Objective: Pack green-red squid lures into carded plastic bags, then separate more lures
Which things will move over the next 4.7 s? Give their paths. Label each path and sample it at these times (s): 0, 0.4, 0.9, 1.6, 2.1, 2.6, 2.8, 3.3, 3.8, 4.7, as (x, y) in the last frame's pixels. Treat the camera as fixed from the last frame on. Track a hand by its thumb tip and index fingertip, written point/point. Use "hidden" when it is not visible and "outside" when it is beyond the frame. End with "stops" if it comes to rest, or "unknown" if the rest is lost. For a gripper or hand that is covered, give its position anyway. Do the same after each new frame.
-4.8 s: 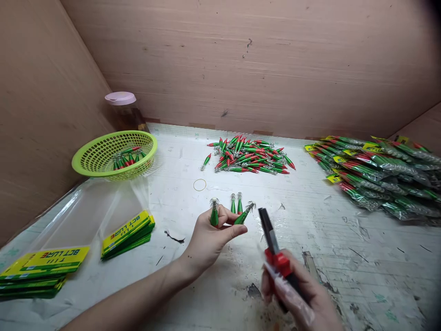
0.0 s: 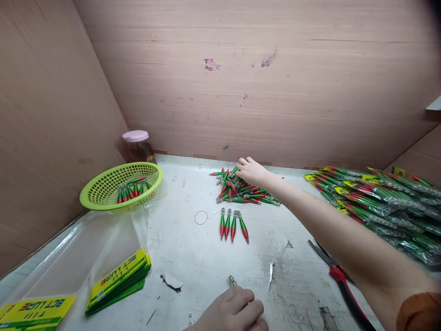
green-red squid lure: (236, 289) (254, 317) (242, 271) (254, 278) (255, 282) (258, 290) (257, 290) (249, 256) (260, 273) (257, 278)
green-red squid lure: hidden hidden (289, 205) (287, 276) (283, 284) (271, 296) (270, 298) (280, 256) (272, 264) (269, 268)
green-red squid lure: hidden hidden (285, 218) (282, 307) (284, 287) stops
left hand: (265, 319)/(260, 320) (257, 311)/(257, 307) (245, 276)/(249, 266) (255, 269)/(253, 263) (256, 270)/(254, 264) (263, 281)/(257, 271) (261, 281)/(256, 272) (245, 259)/(238, 259) (266, 290)/(264, 278) (271, 299)/(250, 284)
right hand: (242, 175)/(241, 179) (247, 172)/(245, 171) (285, 199)/(291, 205) (282, 262)/(283, 271) (278, 265)/(281, 277) (269, 281)/(267, 292) (268, 279)/(266, 292) (288, 262)/(288, 263) (278, 272)/(274, 272) (276, 273)/(271, 280)

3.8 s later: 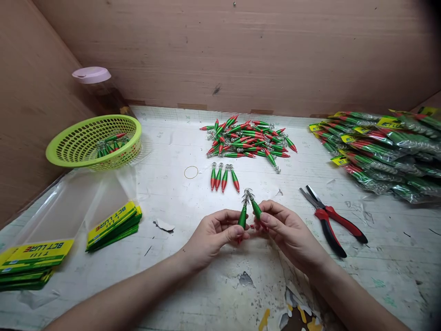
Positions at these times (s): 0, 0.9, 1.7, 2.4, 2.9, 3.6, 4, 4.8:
green-red squid lure: (243, 218) (239, 222) (231, 212) (248, 244) (247, 182) (244, 181) (252, 169) (239, 180)
green-red squid lure: (256, 210) (253, 213) (297, 209) (257, 248) (251, 182) (252, 181) (256, 169) (248, 180)
left hand: (247, 231)/(247, 221) (251, 238)/(233, 227) (235, 218)/(227, 208) (250, 238)/(240, 220) (245, 226)/(239, 226) (243, 232)/(241, 233) (244, 234)/(242, 237) (244, 237)/(243, 238)
right hand: (261, 216)/(258, 216) (260, 217)/(254, 222) (301, 201)/(293, 199) (255, 232)/(257, 235) (241, 173)/(251, 174) (239, 174)/(247, 172) (244, 165)/(248, 161) (254, 194)/(244, 193)

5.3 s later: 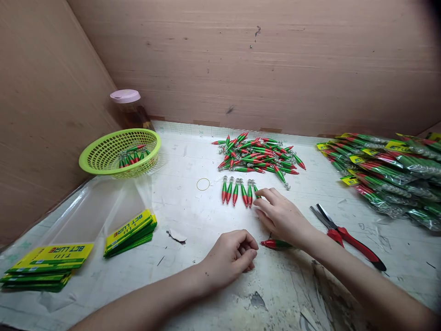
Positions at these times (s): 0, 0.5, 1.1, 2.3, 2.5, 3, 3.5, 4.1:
green-red squid lure: (277, 245) (283, 239) (270, 229) (286, 221) (291, 224) (270, 229) (265, 244) (263, 248)
clear bags with yellow-green cards: (130, 231) (130, 231) (141, 228) (126, 237) stops
left hand: (256, 251)/(256, 253) (268, 256)/(262, 253) (166, 192)/(149, 192) (261, 247)/(255, 225) (280, 247)/(270, 239) (264, 227)/(260, 218) (261, 228)/(274, 232) (268, 236)/(253, 242)
right hand: (260, 210)/(257, 210) (275, 237)/(278, 240) (272, 219)/(268, 221) (294, 211)/(293, 212) (298, 215)/(296, 215) (281, 240)/(282, 239) (268, 258)/(256, 251) (266, 253)/(256, 257)

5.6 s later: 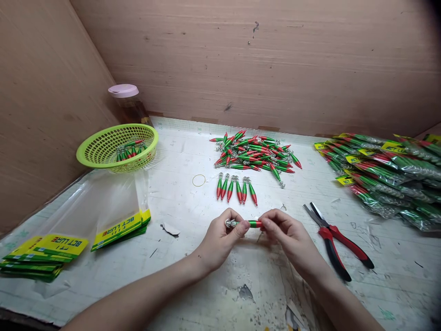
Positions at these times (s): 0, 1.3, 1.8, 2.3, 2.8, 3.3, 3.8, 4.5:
green-red squid lure: (249, 224) (266, 206) (266, 206) (264, 204) (270, 226) (259, 229) (262, 229) (258, 196)
green-red squid lure: (276, 174) (276, 169) (263, 226) (251, 222) (251, 224) (250, 229) (252, 226) (211, 184)
left hand: (251, 224)/(242, 227) (253, 252)/(259, 252) (258, 230)/(262, 239) (256, 229)/(256, 227) (259, 237)/(253, 230) (263, 244)/(246, 233) (259, 235)/(255, 234) (213, 187)/(209, 179)
right hand: (261, 222)/(259, 225) (277, 173)/(281, 174) (265, 241)/(252, 232) (267, 207)/(270, 208) (266, 235)/(268, 237) (256, 238)/(256, 240) (259, 238)/(257, 240) (258, 198)/(262, 199)

